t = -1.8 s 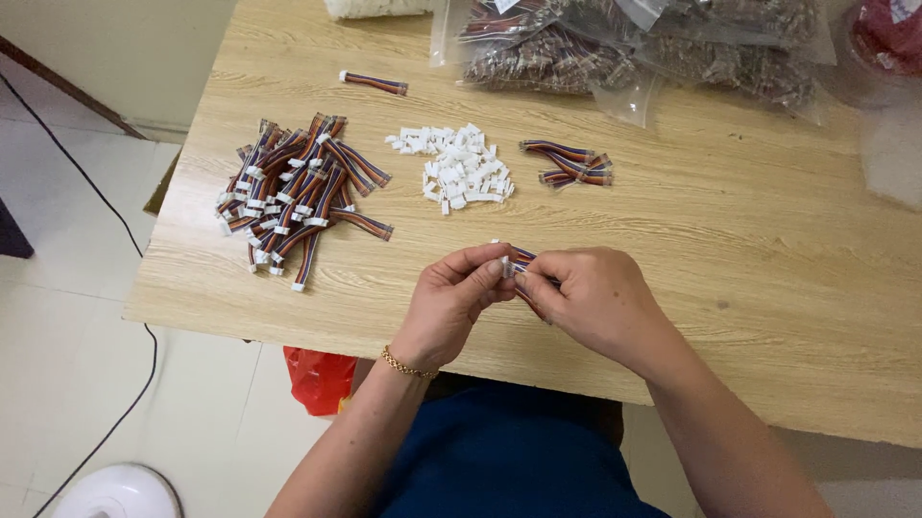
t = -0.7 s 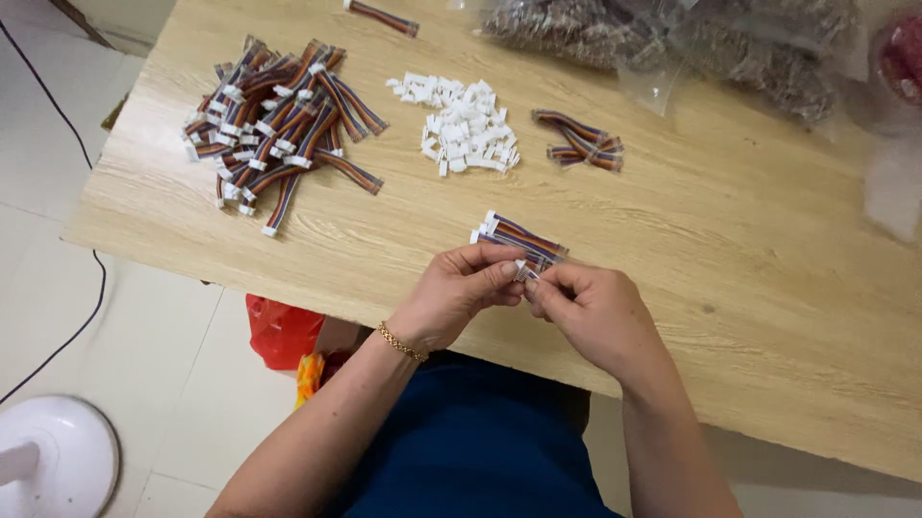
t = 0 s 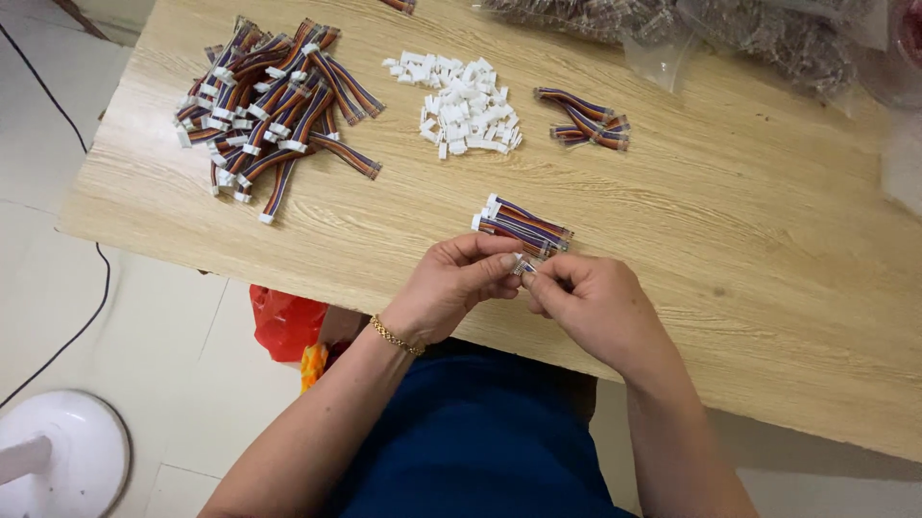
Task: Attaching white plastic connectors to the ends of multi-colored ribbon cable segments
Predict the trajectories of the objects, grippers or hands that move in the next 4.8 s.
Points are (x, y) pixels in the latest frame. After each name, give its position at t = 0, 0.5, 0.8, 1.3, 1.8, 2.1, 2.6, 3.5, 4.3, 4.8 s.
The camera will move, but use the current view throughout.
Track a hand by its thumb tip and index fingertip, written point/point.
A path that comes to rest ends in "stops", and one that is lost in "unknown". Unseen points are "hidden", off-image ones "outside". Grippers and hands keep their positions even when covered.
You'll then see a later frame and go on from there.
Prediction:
multi-colored ribbon cable segment: (530, 270) (526, 279) (523, 286) (525, 286) (521, 287) stops
small white plastic connector: (519, 263) (514, 272) (510, 279) (513, 278) (510, 280) (510, 283) (507, 285) (508, 281) stops
left hand: (511, 258)/(519, 245) (505, 267)/(513, 255) (504, 272)/(512, 262) (508, 274)/(516, 263) (505, 275)/(511, 266) (504, 281)/(512, 270) (501, 282)/(509, 270) (503, 275)/(509, 265) stops
right hand: (534, 280)/(528, 295) (528, 289)/(524, 306) (526, 299)/(523, 309) (529, 295)/(528, 307) (525, 294)/(526, 309) (528, 302)/(524, 318) (524, 297)/(520, 309) stops

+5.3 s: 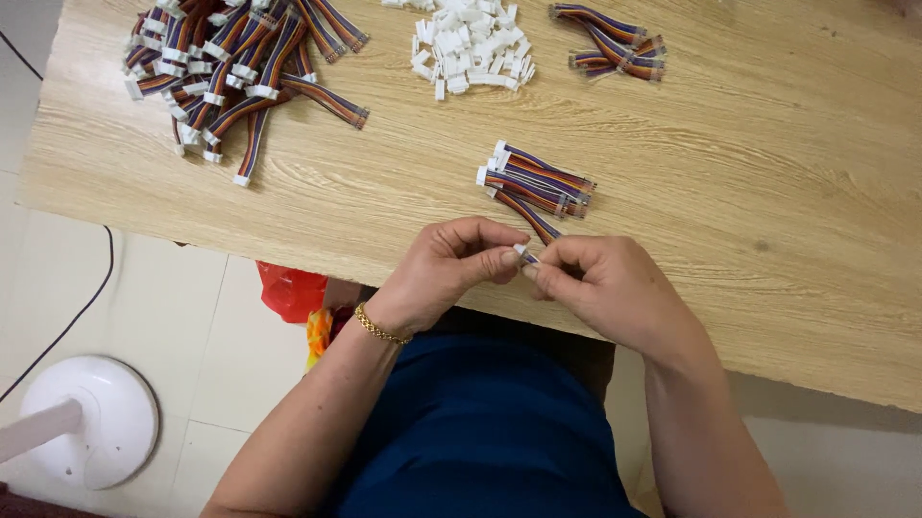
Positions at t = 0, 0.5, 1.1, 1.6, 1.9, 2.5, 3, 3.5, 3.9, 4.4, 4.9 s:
right hand: (534, 276)/(533, 287) (538, 272)/(538, 290) (534, 261)/(527, 277) (536, 272)/(537, 286) (539, 271)/(536, 279) (538, 261)/(533, 278) (542, 263)/(532, 275) (538, 258)/(533, 267) (539, 256)/(535, 268) (532, 263)/(530, 270) (526, 261)/(520, 267)

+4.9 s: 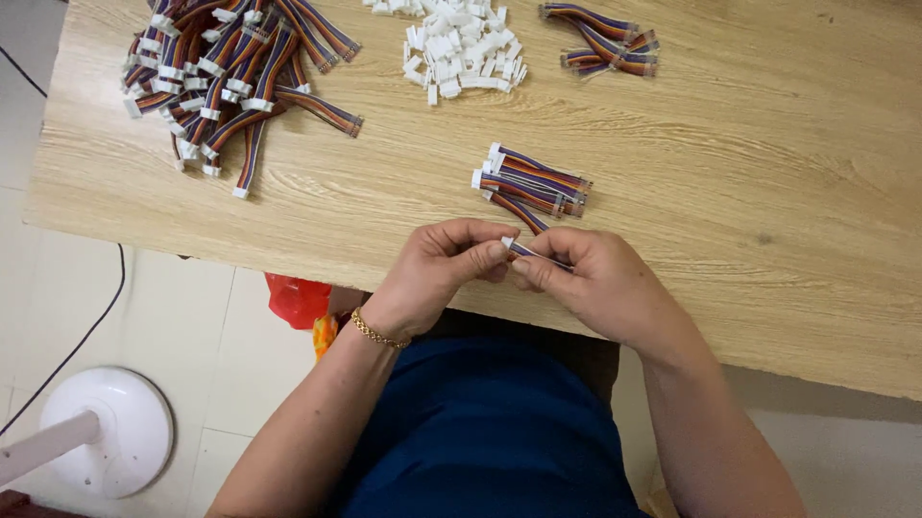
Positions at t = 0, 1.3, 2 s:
multi-colored ribbon cable segment: (533, 255) (523, 253) (544, 185)
small white plastic connector: (506, 243) (510, 248) (508, 173)
left hand: (507, 247)/(516, 231) (508, 249)/(517, 233) (507, 179)/(512, 163)
right hand: (520, 265)/(515, 271) (521, 263)/(519, 280) (584, 143)/(573, 141)

